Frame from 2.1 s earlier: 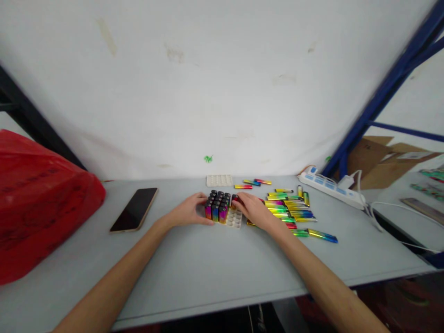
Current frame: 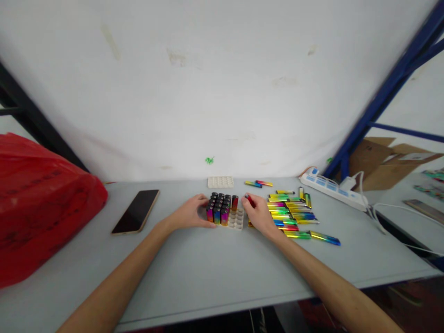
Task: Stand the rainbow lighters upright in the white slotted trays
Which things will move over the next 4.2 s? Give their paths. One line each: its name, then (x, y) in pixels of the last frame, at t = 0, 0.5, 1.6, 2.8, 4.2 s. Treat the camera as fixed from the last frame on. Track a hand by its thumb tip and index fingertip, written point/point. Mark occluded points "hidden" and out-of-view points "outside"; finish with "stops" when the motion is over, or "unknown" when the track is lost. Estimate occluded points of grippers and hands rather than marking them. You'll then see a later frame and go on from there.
red and gold lighter: (250, 202) (243, 208) (234, 207) stops
blue and gold lighter: (254, 185) (254, 185) (254, 184) (247, 192) (250, 201)
right hand: (241, 197)/(248, 208) (237, 203)/(241, 209) (256, 186)/(254, 183) (246, 187)/(243, 192) (246, 187)/(250, 206)

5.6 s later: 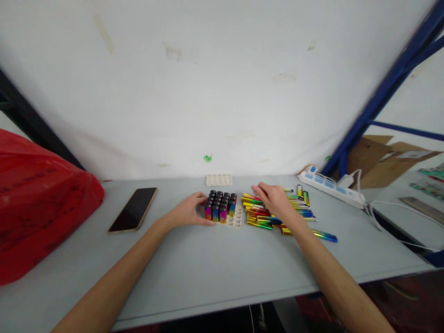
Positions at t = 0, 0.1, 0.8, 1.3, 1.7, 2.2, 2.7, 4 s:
red and gold lighter: (263, 190) (263, 190) (262, 185) (256, 192) (250, 199) (242, 200) (237, 211) (233, 211)
right hand: (251, 188)/(255, 198) (263, 181)/(265, 193) (258, 186)/(256, 184) unknown

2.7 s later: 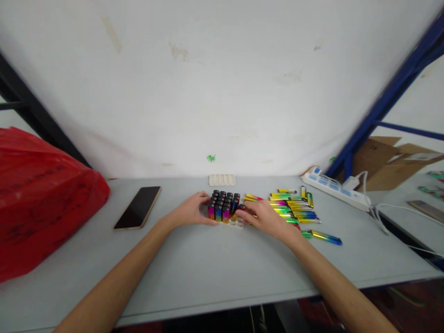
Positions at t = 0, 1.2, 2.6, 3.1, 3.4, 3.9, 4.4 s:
green and gold lighter: hidden (263, 203) (254, 202) (249, 206) (245, 209) (237, 213) (235, 213)
right hand: (235, 211)/(244, 220) (261, 202)/(261, 203) (251, 189)/(254, 209) unknown

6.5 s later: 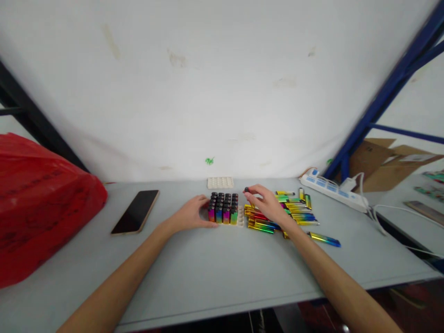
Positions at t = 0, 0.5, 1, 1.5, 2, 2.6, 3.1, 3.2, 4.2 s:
white slotted tray holding lighters: (226, 216) (226, 216) (226, 217) (222, 213) (221, 212) (221, 213) (221, 212) (220, 212) (221, 204)
silver and gold lighter: hidden hidden hidden (252, 208) (253, 194) (258, 191) (260, 193) (260, 193) (248, 198)
left hand: (218, 228)/(213, 210) (218, 228)/(213, 210) (219, 227)/(213, 211) (216, 223)/(211, 209) (214, 222)/(210, 205) (216, 222)/(209, 207) (215, 222)/(209, 206) (215, 222)/(209, 206) (217, 213)/(208, 204)
right hand: (245, 194)/(244, 195) (240, 195)/(245, 200) (238, 198)/(242, 200) (252, 204)/(250, 200) (255, 197)/(256, 196) (251, 188)/(249, 194) (252, 191)/(258, 203) (251, 190)/(258, 202) (244, 192)/(248, 200)

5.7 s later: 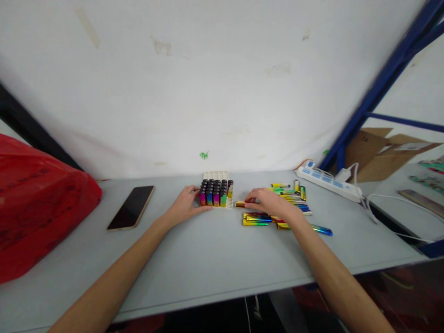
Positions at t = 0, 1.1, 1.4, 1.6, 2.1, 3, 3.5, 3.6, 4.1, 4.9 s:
red and gold lighter: (246, 203) (250, 186) (251, 190) (250, 191) (240, 196) (232, 197) stops
red and gold lighter: hidden (245, 203) (245, 203) (245, 203) (245, 203) (245, 203) (250, 203) (247, 210) (244, 205) (254, 182)
right hand: (245, 205)/(245, 207) (243, 181)/(244, 191) (241, 185)/(251, 198) (241, 188)/(249, 199) (237, 190)/(241, 199) (246, 206)/(248, 202) (253, 191)/(250, 190) (252, 192)/(249, 192) (250, 205)/(244, 203) (256, 176)/(253, 178)

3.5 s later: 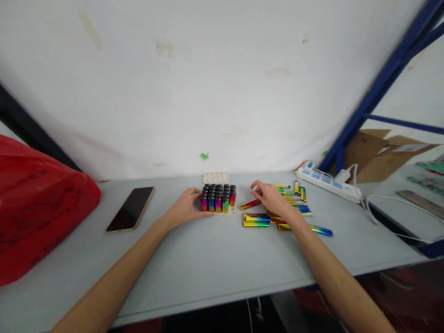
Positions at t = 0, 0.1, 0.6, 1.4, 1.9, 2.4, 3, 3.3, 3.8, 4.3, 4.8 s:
red and gold lighter: (250, 204) (247, 211) (244, 206) (254, 183) (253, 189) (250, 193) (236, 202) (234, 203) stops
red and gold lighter: hidden hidden (253, 215) (253, 215) (253, 215) (253, 215) (253, 215) (253, 215) (252, 215) (250, 196) (249, 194)
right hand: (253, 192)/(250, 191) (252, 193)/(249, 193) (250, 207)/(244, 204) (256, 177)/(254, 179) (243, 184)/(250, 197) (240, 190)/(249, 201) (235, 198)/(242, 205) (233, 203)/(234, 203) (241, 209)/(244, 212) (248, 197)/(247, 197) (245, 185)/(245, 196)

